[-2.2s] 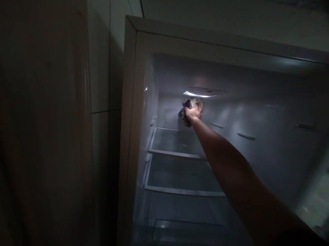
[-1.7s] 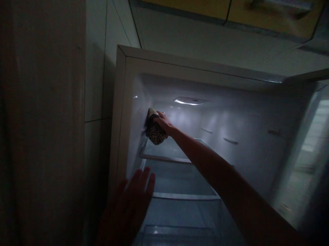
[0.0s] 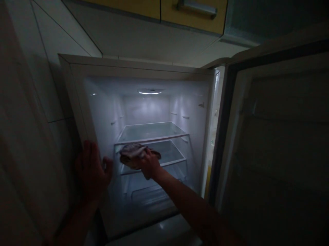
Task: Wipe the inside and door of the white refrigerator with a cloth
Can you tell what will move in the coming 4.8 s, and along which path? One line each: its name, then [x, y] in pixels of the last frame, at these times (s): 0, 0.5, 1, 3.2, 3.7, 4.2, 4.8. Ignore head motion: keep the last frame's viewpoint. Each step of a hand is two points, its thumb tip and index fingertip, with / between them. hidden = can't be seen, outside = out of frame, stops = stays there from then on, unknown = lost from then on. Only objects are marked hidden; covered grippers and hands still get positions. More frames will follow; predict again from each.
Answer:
patterned brown and cream cloth: [136, 156] [163, 148] [148, 153] [186, 158] [188, 143] [188, 145] [189, 134]
left hand: [109, 157]/[94, 142] [108, 157]/[94, 143] [108, 157]/[93, 142] [112, 160]/[94, 139] [113, 161]/[94, 140] [113, 163]/[94, 142] [111, 161]/[93, 144]
right hand: [139, 161]/[133, 155] [154, 148]/[158, 143] [151, 155]/[149, 145] [188, 163]/[185, 160] [192, 151]/[187, 146] [193, 153]/[188, 148] [191, 137]/[187, 132]

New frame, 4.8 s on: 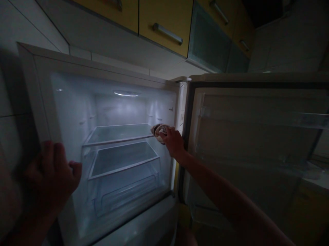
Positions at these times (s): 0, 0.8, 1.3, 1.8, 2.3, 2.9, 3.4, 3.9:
patterned brown and cream cloth: [161, 133] [156, 161] [83, 191] [43, 103] [46, 110] [167, 88] [41, 72] [150, 106]
left hand: [79, 164]/[58, 145] [81, 162]/[60, 144] [60, 169]/[33, 148] [3, 175]/[33, 147] unknown
right hand: [163, 136]/[160, 132] [159, 168]/[156, 157] [86, 183]/[86, 172] [28, 130]/[28, 105] [41, 130]/[29, 127] [157, 92]/[162, 82] [43, 100]/[6, 73] [142, 106]/[144, 98]

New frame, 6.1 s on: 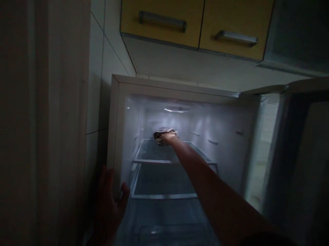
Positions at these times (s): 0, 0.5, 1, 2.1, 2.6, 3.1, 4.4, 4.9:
patterned brown and cream cloth: [165, 135] [204, 124] [181, 158] [142, 116] [149, 133] [154, 147] hidden [185, 143]
left hand: [127, 183]/[111, 169] [128, 181]/[111, 164] [178, 166]/[166, 148] [156, 124]/[154, 128] unknown
right hand: [158, 136]/[159, 132] [193, 128]/[195, 124] [187, 154]/[188, 142] unknown

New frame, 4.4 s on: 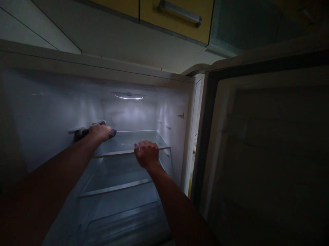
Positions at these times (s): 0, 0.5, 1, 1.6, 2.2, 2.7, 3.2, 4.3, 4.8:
patterned brown and cream cloth: hidden [143, 131] [162, 129] [168, 112] [163, 128] [168, 160] [137, 192] [149, 134] [98, 145]

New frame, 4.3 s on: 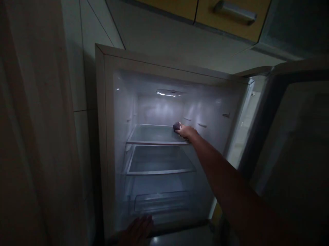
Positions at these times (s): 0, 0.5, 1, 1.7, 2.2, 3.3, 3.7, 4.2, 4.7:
patterned brown and cream cloth: [180, 130] [141, 134] [167, 128] [139, 151] hidden [180, 158] [142, 167] [168, 166] [149, 160]
left hand: [143, 234]/[153, 222] [143, 239]/[153, 223] [143, 234]/[154, 221] [140, 238]/[153, 223] [142, 233]/[153, 222] [141, 239]/[154, 222] [137, 237]/[153, 221] stops
right hand: [171, 131]/[176, 125] [136, 139]/[136, 131] [154, 130]/[156, 125] [131, 171]/[130, 157] unknown

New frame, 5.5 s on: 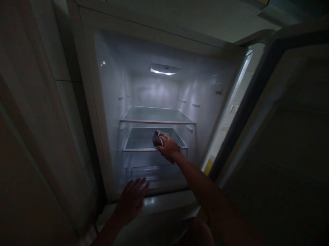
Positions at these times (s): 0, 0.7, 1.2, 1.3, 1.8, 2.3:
patterned brown and cream cloth: [163, 145] [186, 192] [184, 198] [184, 199] [139, 179] [167, 170]
clear plastic fridge drawer: [153, 175] [155, 184] [156, 208] [155, 209] [154, 202] [154, 204]
left hand: [140, 192]/[150, 181] [146, 204]/[153, 187] outside/[152, 235] outside/[153, 234] outside/[158, 227] outside/[156, 232]
right hand: [158, 147]/[160, 138] [184, 196]/[188, 179] unknown

